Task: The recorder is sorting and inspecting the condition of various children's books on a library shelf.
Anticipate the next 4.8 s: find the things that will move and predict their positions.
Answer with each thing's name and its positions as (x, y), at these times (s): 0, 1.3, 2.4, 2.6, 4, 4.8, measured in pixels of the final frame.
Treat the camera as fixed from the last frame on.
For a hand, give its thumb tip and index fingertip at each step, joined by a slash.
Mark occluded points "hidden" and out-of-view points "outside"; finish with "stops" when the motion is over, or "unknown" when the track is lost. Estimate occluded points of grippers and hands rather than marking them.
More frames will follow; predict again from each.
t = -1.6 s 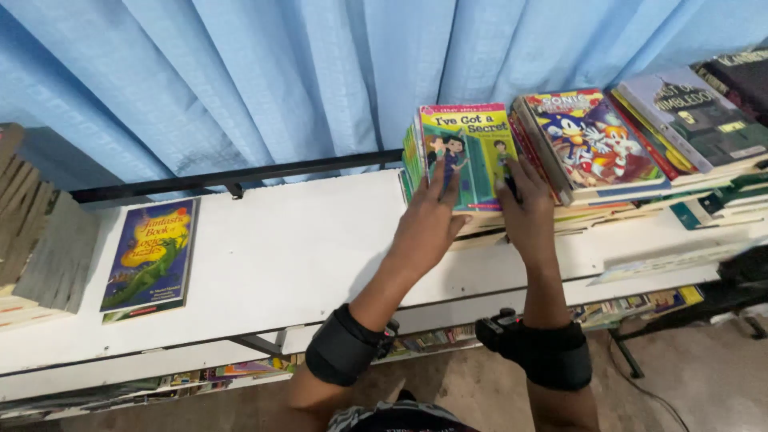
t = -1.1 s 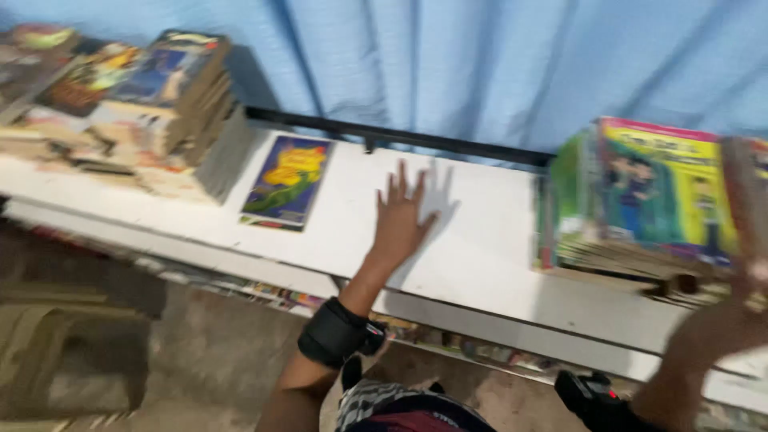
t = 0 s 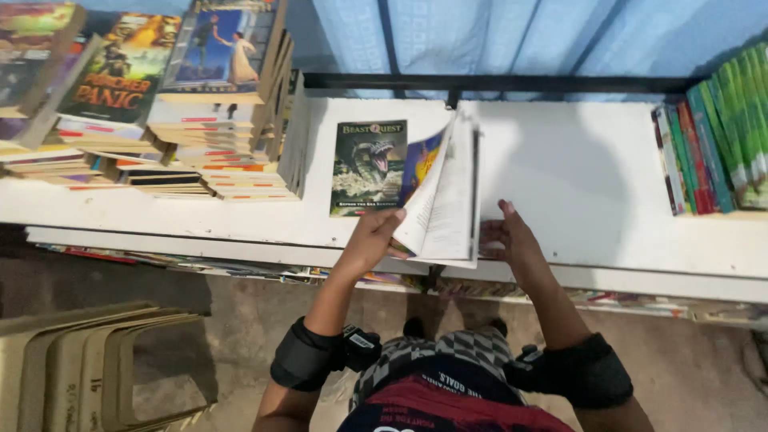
purple Fantastic Book of Logic Puzzles: (439, 192) (453, 202) (445, 199) (435, 188) (414, 184) (524, 198)
left hand: (403, 213)/(414, 215) (378, 230)/(394, 238) (369, 228)/(384, 229) (362, 212)/(383, 209) (351, 208)/(375, 202) (499, 244)/(495, 209)
right hand: (509, 205)/(500, 205) (505, 226)/(505, 208) (512, 197)/(497, 195) (497, 187)/(480, 185) (465, 175)/(455, 177) (575, 203)/(552, 208)

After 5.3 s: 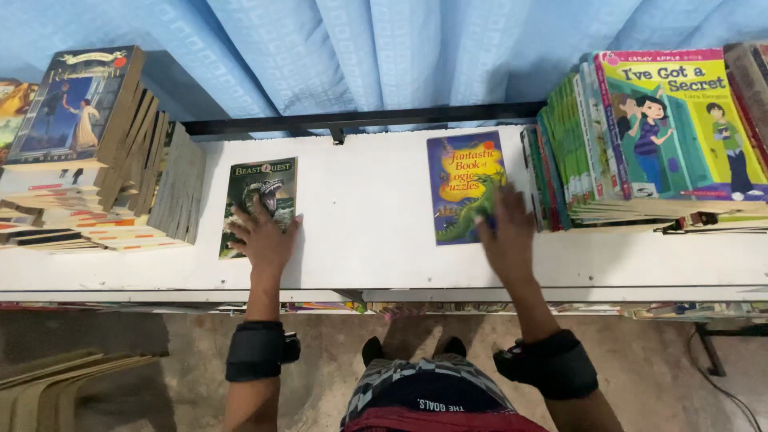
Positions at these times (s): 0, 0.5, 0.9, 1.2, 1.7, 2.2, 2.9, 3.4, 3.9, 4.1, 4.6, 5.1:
purple Fantastic Book of Logic Puzzles: (469, 187) (471, 186) (486, 184) (486, 184) (486, 184) (486, 184) (486, 184) (486, 184) hidden hidden hidden hidden
green Beast Quest book: (260, 204) (334, 231) (312, 232) (342, 242) (318, 246) (312, 244) (366, 251) (466, 183) (481, 178) (476, 182) (464, 173) (410, 180)
Peter Pan paperback: (74, 106) (74, 106) (74, 106) (74, 106) (74, 106) (74, 106) (74, 106) (74, 106) (74, 106) (74, 106) (74, 106) (107, 121)
left hand: (298, 219)/(254, 198) (322, 233)/(320, 226) (265, 241)/(284, 240) (296, 247)/(313, 248) (244, 251)/(262, 248) (241, 248)/(262, 245) (328, 277)/(330, 246) (446, 215)/(427, 180) (461, 237)/(445, 193) (451, 238)/(429, 190) (146, 186)/(53, 154) (134, 168)/(111, 143)
right hand: (478, 220)/(497, 185) (458, 235)/(472, 209) (364, 264)/(368, 229) (371, 239)/(368, 227) (366, 252)/(374, 226) (361, 253)/(367, 227) (399, 246)/(396, 227) (502, 214)/(521, 184) (489, 228)/(514, 197) (490, 230)/(513, 200) (478, 211)/(482, 191) (368, 226)/(378, 211)

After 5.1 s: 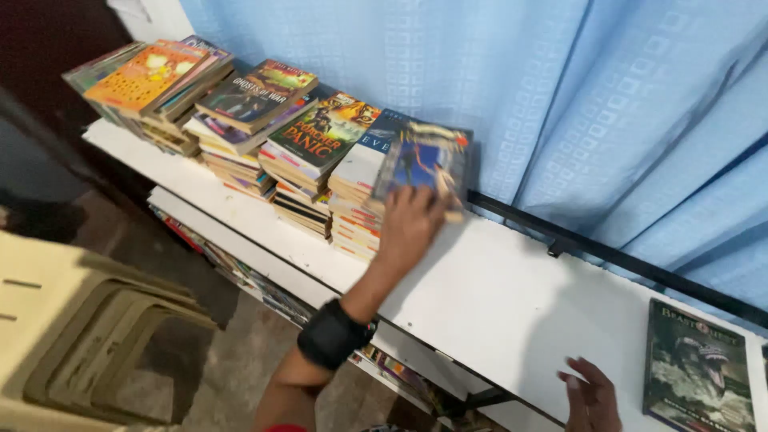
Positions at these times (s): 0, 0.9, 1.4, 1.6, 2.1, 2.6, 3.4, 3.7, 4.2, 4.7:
Peter Pan paperback: (422, 168) (508, 357) (491, 343) (484, 340) (483, 340) (479, 328) (479, 340) (477, 340) (482, 345) (547, 389)
left hand: (444, 220)/(449, 197) (501, 385)/(483, 364) (443, 321)/(461, 319) (430, 312)/(443, 309) (429, 313)/(442, 311) (429, 305)/(445, 284) (425, 304)/(429, 268) (423, 305)/(427, 266) (429, 301)/(435, 274) (541, 422)/(535, 359)
right hand: (576, 377)/(584, 365) (517, 355)/(501, 350) (561, 370)/(536, 361) (575, 378)/(548, 360) (575, 378)/(544, 359) (538, 332)/(530, 323) (550, 368)/(546, 360) (550, 374)/(547, 363) (558, 376)/(550, 362) (584, 423)/(580, 400)

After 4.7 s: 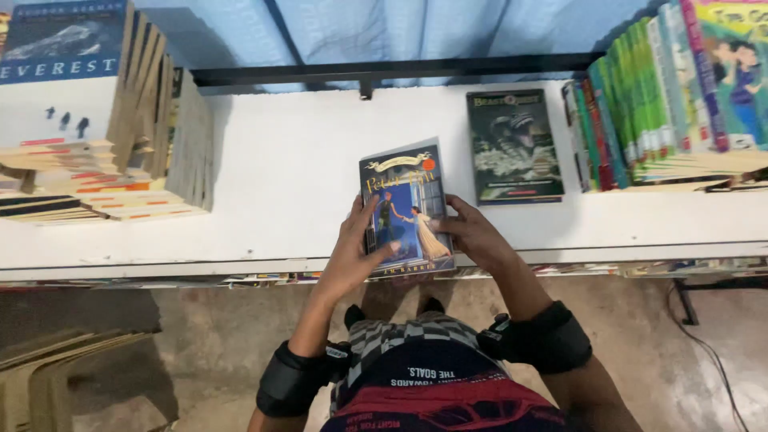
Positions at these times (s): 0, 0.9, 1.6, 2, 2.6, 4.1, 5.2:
Peter Pan paperback: (406, 210) (534, 139) (533, 141) (530, 145) (514, 140) stops
blue and white Everest paperback: (60, 76) (60, 76) (60, 76) (60, 76) (60, 76) (359, 217) (354, 207)
left hand: (398, 245)/(374, 195) (518, 202)/(493, 146) (516, 205)/(492, 147) (513, 211)/(496, 153) (245, 125)/(130, 91) (313, 267)/(305, 254) (253, 208)/(279, 218)
right hand: (434, 220)/(433, 201) (555, 161)/(572, 126) (562, 161)/(565, 140) (563, 171)/(566, 148) (568, 155)/(570, 144) (386, 201)/(336, 198) (420, 177)/(397, 174)

